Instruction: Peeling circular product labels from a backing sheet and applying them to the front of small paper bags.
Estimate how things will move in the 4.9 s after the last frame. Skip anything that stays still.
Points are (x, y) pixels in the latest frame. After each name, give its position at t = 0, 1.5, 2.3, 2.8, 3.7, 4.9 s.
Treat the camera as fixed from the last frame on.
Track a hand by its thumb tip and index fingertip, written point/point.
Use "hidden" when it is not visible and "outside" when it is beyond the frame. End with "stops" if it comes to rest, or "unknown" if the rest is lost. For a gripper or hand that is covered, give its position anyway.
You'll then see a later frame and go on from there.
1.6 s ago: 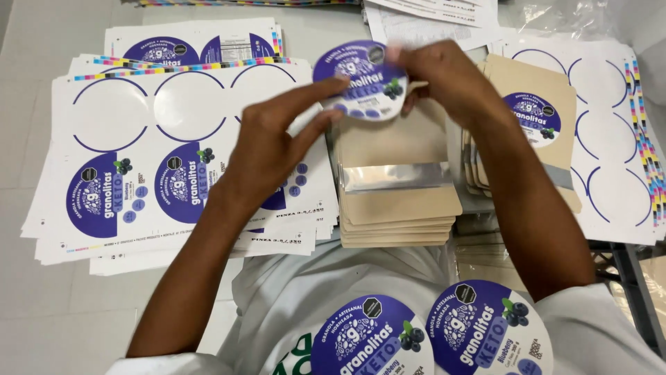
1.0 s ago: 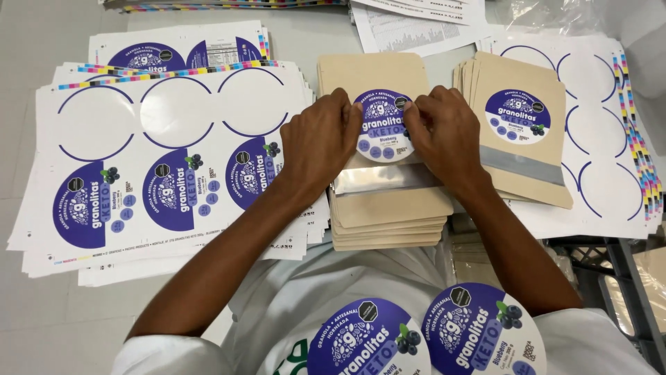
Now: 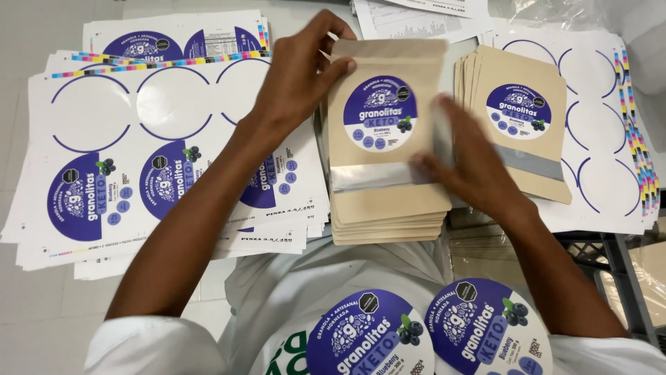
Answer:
round purple granola label: (380, 114) (515, 98) (515, 98) hidden hidden hidden
round purple granola label: (370, 343) (384, 106) (377, 111) (515, 83) (512, 103) (512, 103)
round purple granola label: (488, 333) (488, 333) (488, 333) (480, 332) (379, 105) (399, 95)
brown paper bag with window: (387, 127) (517, 118) (517, 118) hidden hidden hidden
brown paper bag with window: hidden (382, 126) (382, 126) (516, 101) (519, 118) (519, 118)
brown paper bag with window: hidden hidden hidden (379, 123) (379, 123) (401, 108)
left hand: (352, 61)/(344, 45) (353, 92)/(340, 107) (342, 70)/(334, 41) (489, 298)/(486, 291) (347, 88)/(338, 106) (347, 39)/(338, 18)
right hand: (415, 161)/(424, 107) (409, 99)/(415, 108) (396, 176)/(390, 128) (555, 108)/(559, 97) (408, 93)/(412, 107) (449, 117)/(454, 108)

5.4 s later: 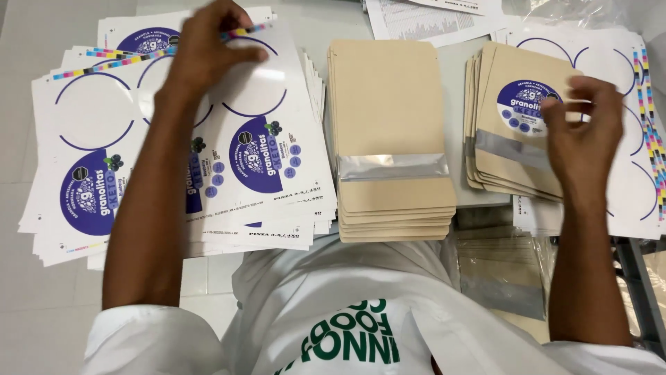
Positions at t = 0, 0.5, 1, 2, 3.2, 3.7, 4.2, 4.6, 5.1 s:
round purple granola label: (99, 193) (153, 185) (219, 177) (292, 151) (312, 140) (347, 72) (212, 4) (351, 63) (400, 122)
round purple granola label: (198, 175) (240, 168) (292, 163) (362, 117) (344, 337) stops
round purple granola label: (265, 154) (327, 133) (366, 127) (476, 327) stops
white label backing sheet: (177, 138) (251, 110) (294, 121) (373, 99) (366, 89) (435, 36) outside outside outside
right hand: (545, 103)/(566, 84) (374, 148)/(361, 147) (403, 160)/(394, 156) (397, 155)/(398, 142) (361, 157)/(362, 147) (377, 136)/(367, 129) (432, 14)/(438, 19) outside/(382, 47) (423, 101)/(414, 115)

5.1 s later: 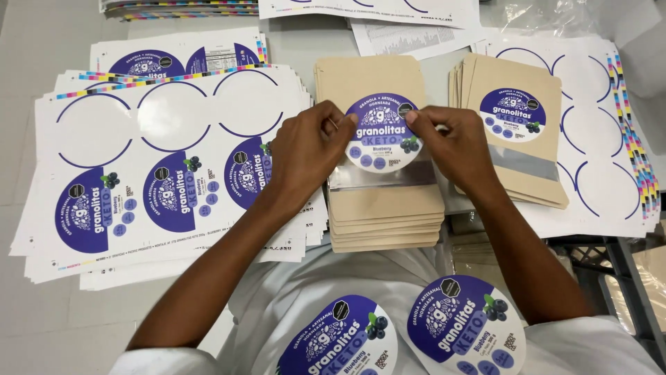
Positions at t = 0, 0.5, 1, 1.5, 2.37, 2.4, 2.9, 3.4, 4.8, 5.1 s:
round purple granola label: (383, 132) (373, 121) (371, 122) (498, 81) (503, 106) (503, 106) (503, 106) (503, 106) hidden hidden
round purple granola label: (339, 344) (339, 344) (339, 344) (335, 344) (378, 123) (376, 120) (372, 116) (369, 115) (504, 111) (504, 111)
round purple granola label: (466, 327) (466, 327) (466, 327) (466, 327) (466, 327) (466, 327) (466, 327) (466, 327) (380, 119) (375, 111)
brown paper bag with window: (379, 140) (379, 140) (379, 140) (499, 99) (508, 121) (508, 121) (508, 121) (508, 121) hidden hidden
left hand: (357, 114)/(344, 129) (352, 104)/(331, 96) (340, 83)/(330, 57) (352, 291)/(359, 252) (351, 115)/(338, 127) (350, 110)/(336, 124) (346, 101)/(332, 98) (339, 83)/(326, 54) (352, 111)/(341, 128) (344, 97)/(333, 110)
right hand: (407, 111)/(399, 125) (398, 101)/(414, 116) (386, 188)/(373, 145) (544, 122)/(550, 105) (389, 114)/(392, 126) (391, 112)/(396, 122) (392, 104)/(407, 109) (367, 181)/(353, 139) (404, 110)/(407, 121) (399, 106)/(405, 114)

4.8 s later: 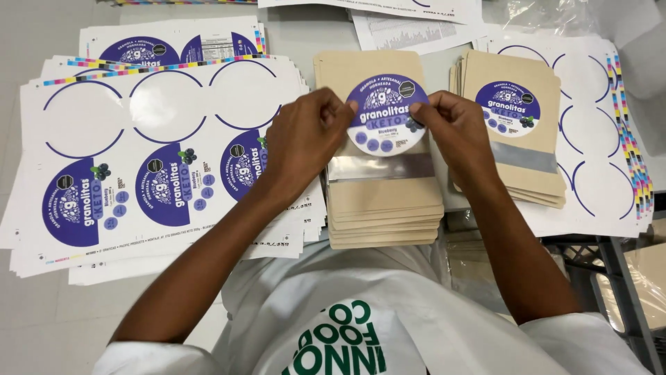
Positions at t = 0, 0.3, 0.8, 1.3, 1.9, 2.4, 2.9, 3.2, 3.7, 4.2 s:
round purple granola label: (386, 115) (380, 106) (376, 113) (375, 124) (387, 108) (521, 115) stops
round purple granola label: (87, 202) (87, 202) (87, 202) (87, 202) (87, 202) (69, 206) (142, 179) (205, 182) (209, 182) (255, 168)
round purple granola label: (176, 184) (176, 184) (176, 184) (176, 184) (176, 184) (178, 185) (214, 153) (281, 163) (295, 158) (327, 135)
round purple granola label: (253, 168) (253, 168) (253, 168) (253, 168) (253, 168) (252, 160) (300, 122) (355, 128) (314, 78) (484, 341)
brown paper bag with window: (378, 131) (378, 131) (378, 131) (376, 137) (389, 121) (521, 129) stops
white label backing sheet: (164, 154) (164, 154) (164, 154) (164, 154) (164, 154) (158, 145) (218, 105) (278, 123) (299, 107) (321, 116)
left hand: (355, 106)/(343, 124) (346, 92)/(335, 105) (339, 84)/(324, 59) (345, 87)/(337, 49) (350, 62)/(341, 24) (255, 84)/(226, 42) unknown
right hand: (407, 106)/(409, 118) (401, 103)/(408, 110) (386, 110)/(398, 85) (369, 156)/(377, 97) (424, 147)/(445, 119) (574, 110)/(599, 92) (342, 163)/(337, 151) (390, 141)/(385, 140) (416, 143)/(408, 144) (459, 110)/(436, 113)

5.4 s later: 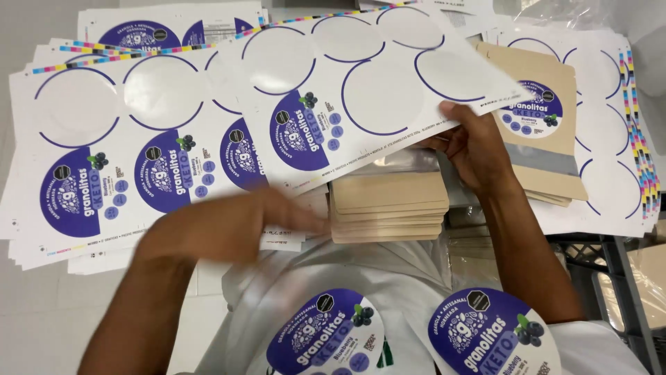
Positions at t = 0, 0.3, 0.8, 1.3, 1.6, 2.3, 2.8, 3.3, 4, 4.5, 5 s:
round purple granola label: (306, 130) (304, 130) (325, 62) (275, 36) (363, 90) (386, 108) (379, 103) (379, 107) (524, 90) (516, 97) (516, 97)
round purple granola label: (326, 337) (326, 337) (326, 337) (326, 337) (326, 337) (326, 337) (326, 337) (326, 337) (326, 341) (357, 163) (385, 103)
brown paper bag with window: (387, 172) (387, 172) (387, 172) (387, 172) (387, 172) (387, 172) (387, 172) (387, 172) (524, 107) (526, 118) (526, 118)
white label backing sheet: (364, 89) (356, 86) (413, 50) outside outside stops
left hand: (283, 272)/(340, 232) (338, 155)/(317, 122) (309, 89)/(316, 89) (239, 50)/(249, 44) (332, 129)/(334, 96) (352, 85)/(344, 99) (348, 75)/(329, 54) (348, 76)/(335, 43) (341, 303)/(340, 297) (382, 136)/(396, 107) (353, 91)/(342, 101)
right hand: (442, 107)/(432, 94) (355, 142)/(357, 135) (382, 109)/(381, 94) outside (387, 64)/(380, 90) (410, 79)/(412, 96) (398, 84)/(413, 82) (392, 159)/(387, 109) (562, 101)/(568, 98) (382, 144)/(382, 145) (404, 107)/(412, 114)

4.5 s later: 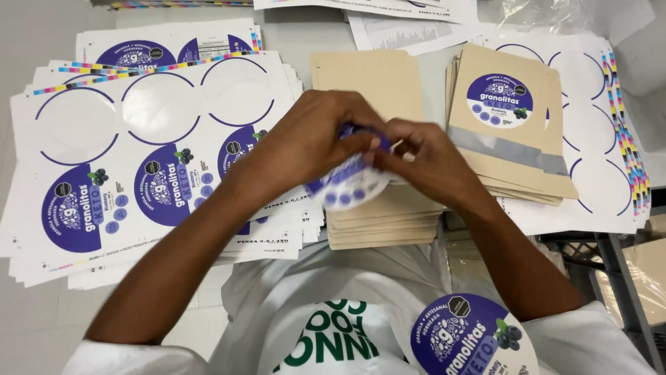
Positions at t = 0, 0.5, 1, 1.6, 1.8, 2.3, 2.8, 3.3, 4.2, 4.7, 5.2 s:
round purple granola label: (349, 169) (375, 110) (369, 115) (395, 94) (485, 67) (509, 97) (509, 97) (509, 97) (509, 97) hidden hidden
round purple granola label: (475, 345) (475, 345) (475, 345) (475, 345) (475, 345) (432, 203) (378, 107) (368, 112) (394, 95) (509, 97) (509, 97)
brown paper bag with window: (374, 130) (374, 130) (374, 130) (396, 111) (487, 86) (512, 117) (512, 117) (512, 117) (512, 117) hidden hidden
brown paper bag with window: hidden hidden hidden hidden (371, 131) (371, 131) (371, 131) (371, 131) (395, 107) (506, 113) (506, 113)
white label backing sheet: (163, 154) (163, 154) (163, 154) (163, 154) (163, 154) (163, 154) (163, 154) (163, 154) (163, 154) (168, 131) (226, 106)
left hand: (371, 142)/(384, 113) (343, 99)/(334, 110) (335, 87)/(322, 63) (347, 63)/(331, 15) (454, 237)/(448, 232) (415, 169)/(427, 161) (348, 106)/(337, 127) (337, 106)/(322, 109) (324, 62)/(309, 32) (242, 49)/(215, 7) unknown
right hand: (373, 150)/(373, 150) (395, 113)/(402, 119) (375, 118)/(379, 92) (444, 119)/(452, 110) (524, 100)/(533, 93) (491, 138)/(471, 130) (393, 104)/(399, 115) (390, 107)/(412, 104) (443, 123)/(449, 117) (501, 104)/(517, 85) (348, 124)/(340, 121)

